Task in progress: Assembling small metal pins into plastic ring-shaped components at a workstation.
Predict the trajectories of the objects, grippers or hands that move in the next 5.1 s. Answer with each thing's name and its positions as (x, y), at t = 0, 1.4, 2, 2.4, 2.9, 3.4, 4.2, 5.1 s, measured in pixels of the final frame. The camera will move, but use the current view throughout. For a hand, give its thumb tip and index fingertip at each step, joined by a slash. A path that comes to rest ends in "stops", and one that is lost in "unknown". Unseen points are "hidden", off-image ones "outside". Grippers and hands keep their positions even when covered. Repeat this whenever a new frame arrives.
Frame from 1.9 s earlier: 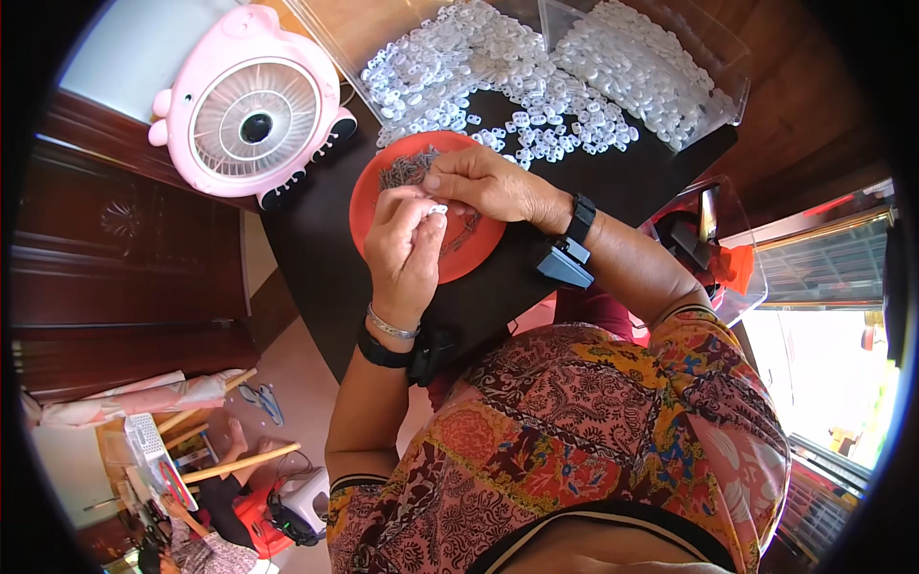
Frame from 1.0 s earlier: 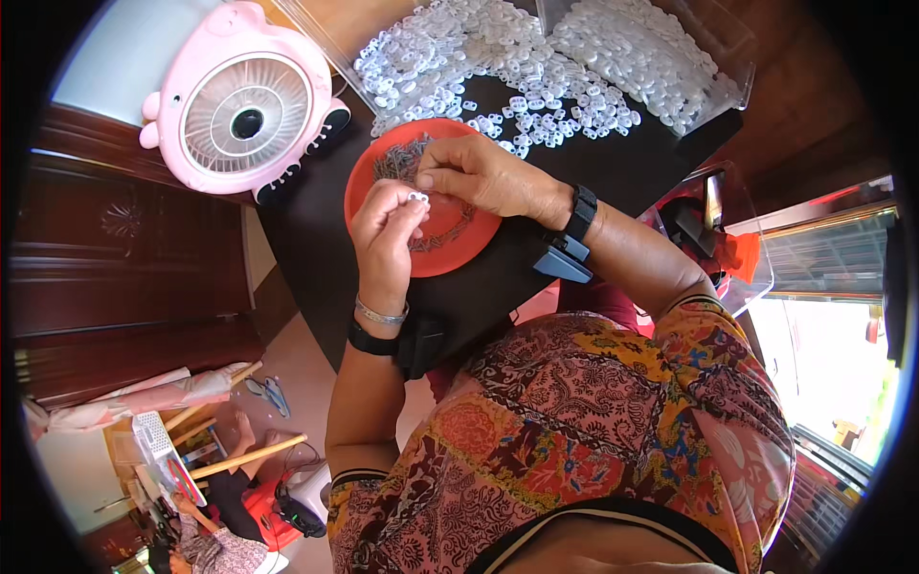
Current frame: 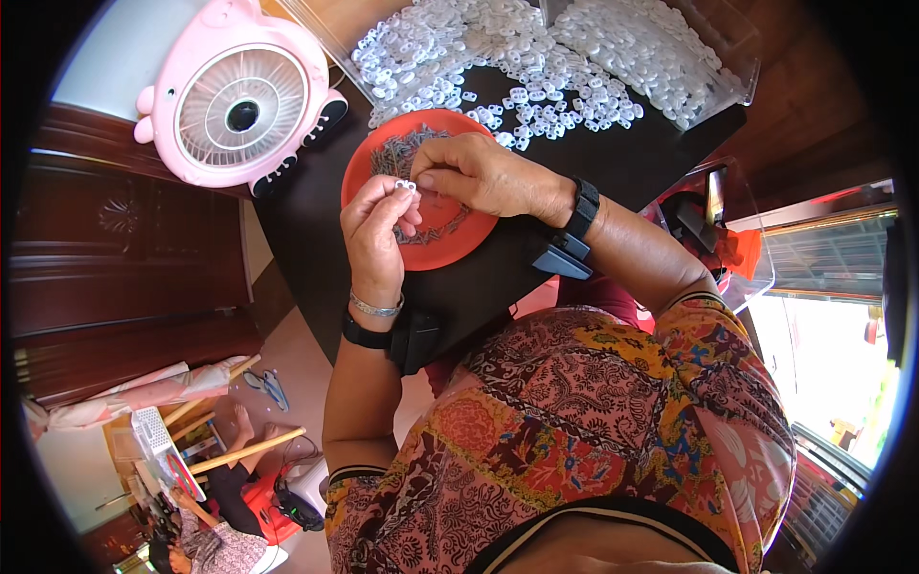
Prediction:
white plastic two-hole base: (406, 187) (411, 186) (415, 188) (419, 192) (411, 188) (402, 183) (401, 181) (379, 181)
left hand: (405, 191)/(414, 196) (410, 191)/(417, 201) (416, 193)/(417, 206) (419, 195)/(419, 209) (425, 197)/(425, 213) (401, 185)/(405, 203) (400, 183)/(405, 199) (374, 185)/(391, 187)
right hand: (423, 184)/(426, 182) (428, 160)/(439, 166) (423, 176)/(429, 180) (426, 180)/(433, 178) (424, 187)/(440, 186) (511, 80)/(513, 79) (512, 84)/(512, 79) (386, 151)/(376, 150)

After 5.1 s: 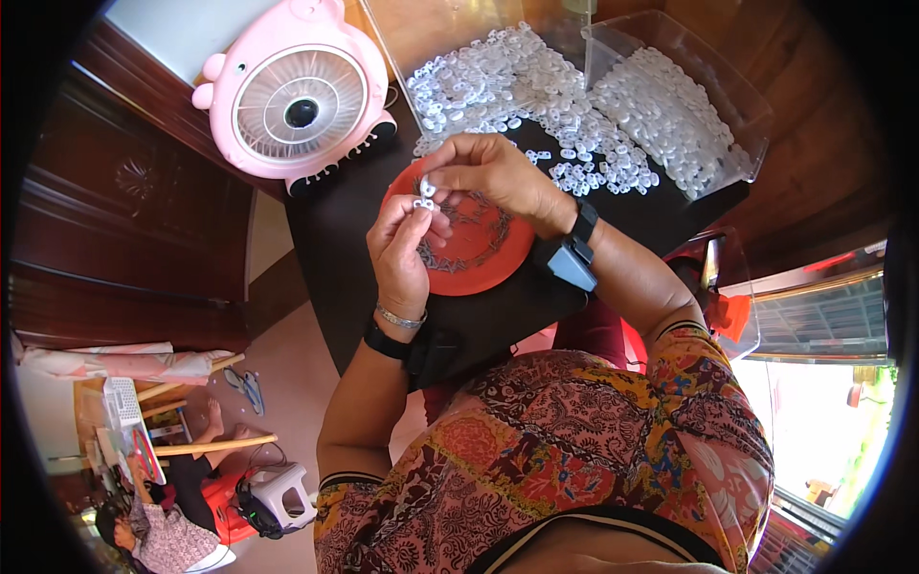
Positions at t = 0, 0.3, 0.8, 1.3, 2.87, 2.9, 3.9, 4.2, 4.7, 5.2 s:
translucent oval plastic cap: (427, 187) (424, 195) (432, 181) (429, 189) (430, 208) (430, 209) (432, 191) hidden hidden hidden
right hand: (436, 178)/(426, 175) (437, 190)/(429, 188) (444, 184)/(432, 177) (443, 191)/(430, 182) (434, 231)/(424, 202) (434, 231)/(424, 202) (434, 209)/(430, 184) (547, 69)/(550, 41) (545, 141)/(542, 132) (533, 147)/(533, 143)

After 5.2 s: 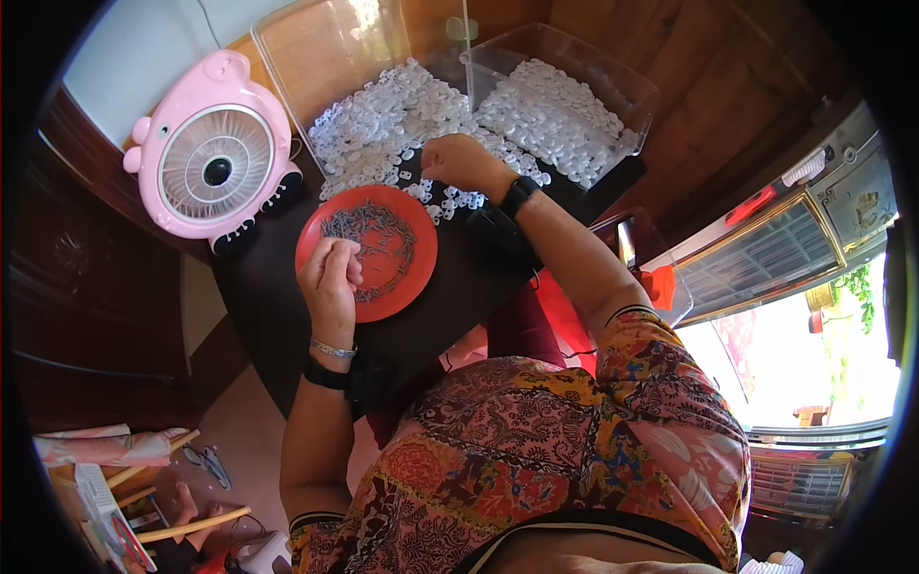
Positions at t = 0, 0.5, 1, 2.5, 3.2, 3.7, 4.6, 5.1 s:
white plastic two-hole base: hidden (339, 228) (329, 232) (348, 236) (355, 243) (357, 243) (338, 237) (337, 240)
left hand: (342, 241)/(357, 247) (339, 230)/(352, 239) (327, 232)/(340, 239) (347, 238)/(360, 250) (353, 244)/(364, 260) (354, 245)/(362, 262) (336, 239)/(347, 253) (336, 240)/(346, 254)
right hand: (429, 173)/(429, 170) (351, 230)/(348, 220) (386, 260)/(387, 256) (354, 221)/(361, 235) (354, 228)/(358, 241) (355, 227)/(360, 239) (383, 180)/(392, 189) (441, 157)/(439, 156)

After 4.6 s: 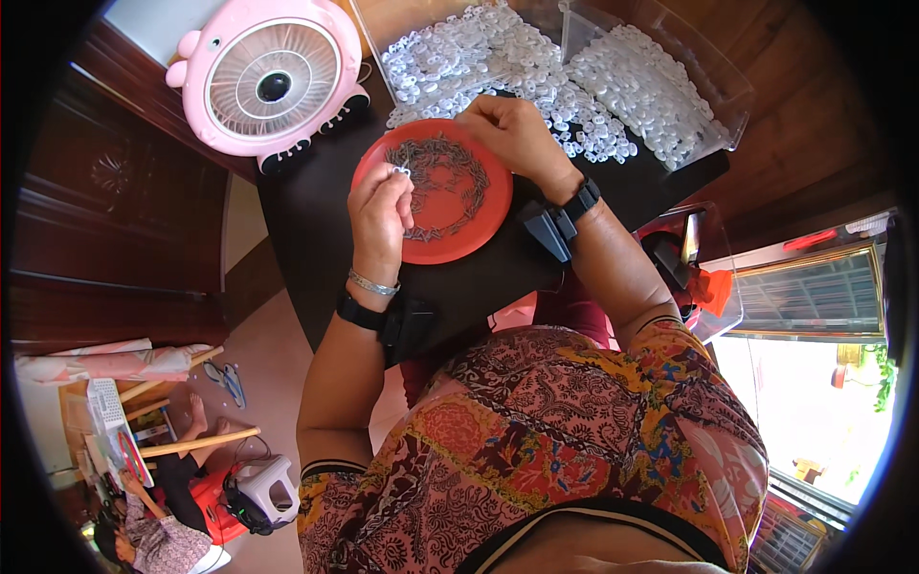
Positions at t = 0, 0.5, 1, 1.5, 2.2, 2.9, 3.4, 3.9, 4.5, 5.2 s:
white plastic two-hole base: (402, 171) (401, 173) (407, 176) (413, 177) (417, 177) (418, 181) (421, 180) (411, 175) (415, 181) hidden
translucent oval plastic cap: hidden hidden (491, 129) (484, 114) (428, 158) (424, 165) (420, 173) (412, 171) (415, 177) hidden
left hand: (400, 173)/(409, 189) (399, 173)/(409, 190) (408, 178)/(410, 197) (409, 177)/(418, 194) (417, 179)/(424, 193) (417, 183)/(425, 197) (419, 182)/(427, 198) (410, 180)/(422, 192) (405, 175)/(420, 187) (398, 184)/(420, 191)
right hand: (460, 117)/(467, 129) (524, 105)/(521, 103) (495, 128)/(499, 125) (491, 116)/(493, 114) (439, 158)/(428, 153) (436, 164)/(425, 158) (431, 175)/(421, 168) (424, 195)/(411, 169) (419, 200)/(409, 172) (417, 207)/(413, 183)

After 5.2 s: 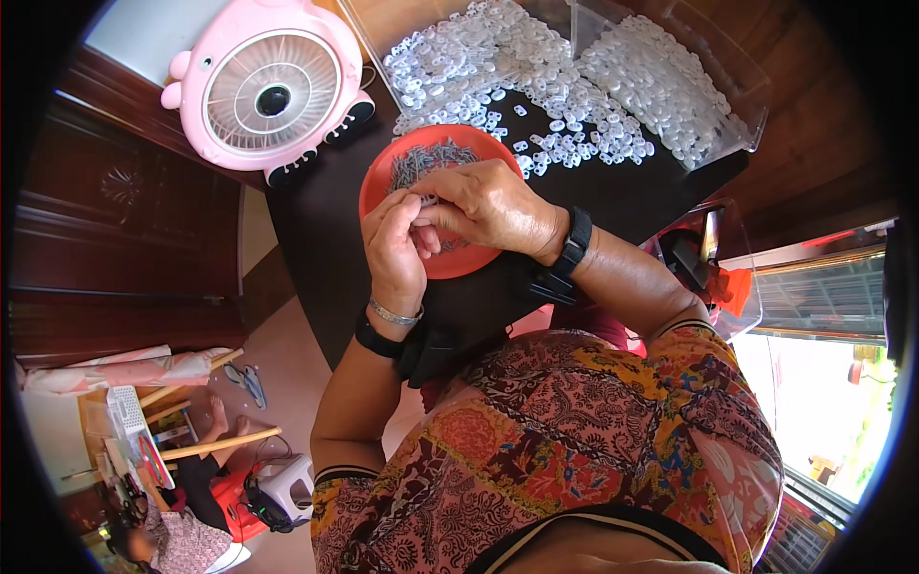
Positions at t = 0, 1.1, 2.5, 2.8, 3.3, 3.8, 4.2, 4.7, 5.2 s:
white plastic two-hole base: hidden hidden hidden hidden hidden hidden (434, 184) (405, 178) (395, 176)
left hand: (406, 196)/(430, 202) (408, 199)/(428, 213) (404, 191)/(421, 209) (408, 191)/(427, 209) (419, 188)/(433, 206) (424, 185)/(435, 202) (433, 182)/(442, 194) (406, 179)/(412, 189) (399, 181)/(403, 187)
right hand: (427, 220)/(422, 196) (425, 222)/(434, 205) (434, 210)/(435, 179) (634, 1)/outside (551, 129)/(550, 120) (535, 124)/(537, 122) (438, 180)/(447, 179) (446, 187)/(447, 177) (460, 190)/(461, 181)

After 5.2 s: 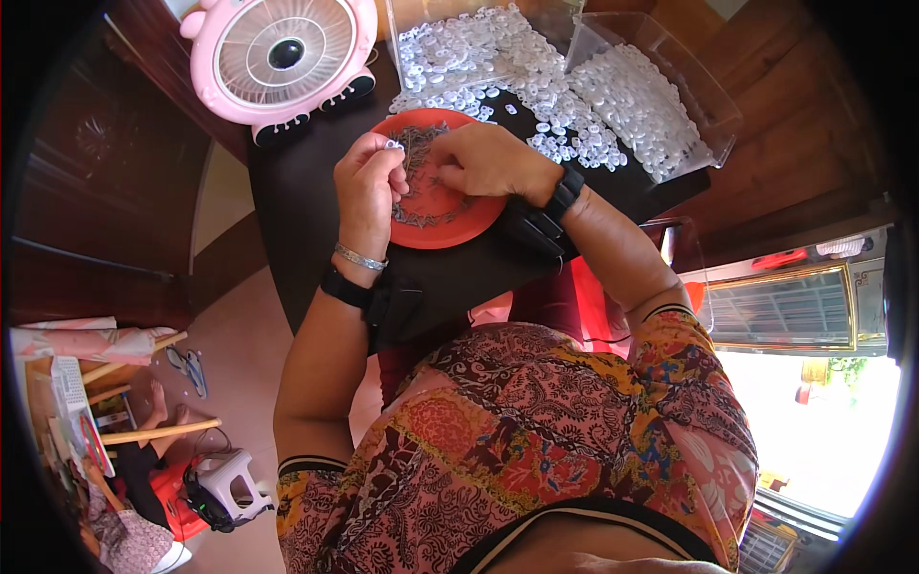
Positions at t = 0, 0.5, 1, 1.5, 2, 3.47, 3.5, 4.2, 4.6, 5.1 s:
white plastic two-hole base: (393, 145) (406, 146) (413, 153) (419, 159) (424, 167) (414, 162) stops
translucent oval plastic cap: hidden hidden hidden hidden hidden hidden hidden (483, 109) (426, 142) (424, 143)
left hand: (396, 150)/(399, 156) (405, 148)/(411, 160) (412, 153)/(416, 165) (420, 160)/(421, 173) (424, 167)/(422, 182) (411, 162)/(415, 179) stops
right hand: (447, 171)/(448, 164) (419, 132)/(425, 151) (430, 155)/(426, 153) (434, 151)/(431, 155) (434, 157)/(439, 159) (464, 109)/(471, 109) (484, 107)/(491, 107) (490, 115)/(491, 112) (435, 143)/(424, 137) (435, 145)/(423, 137)

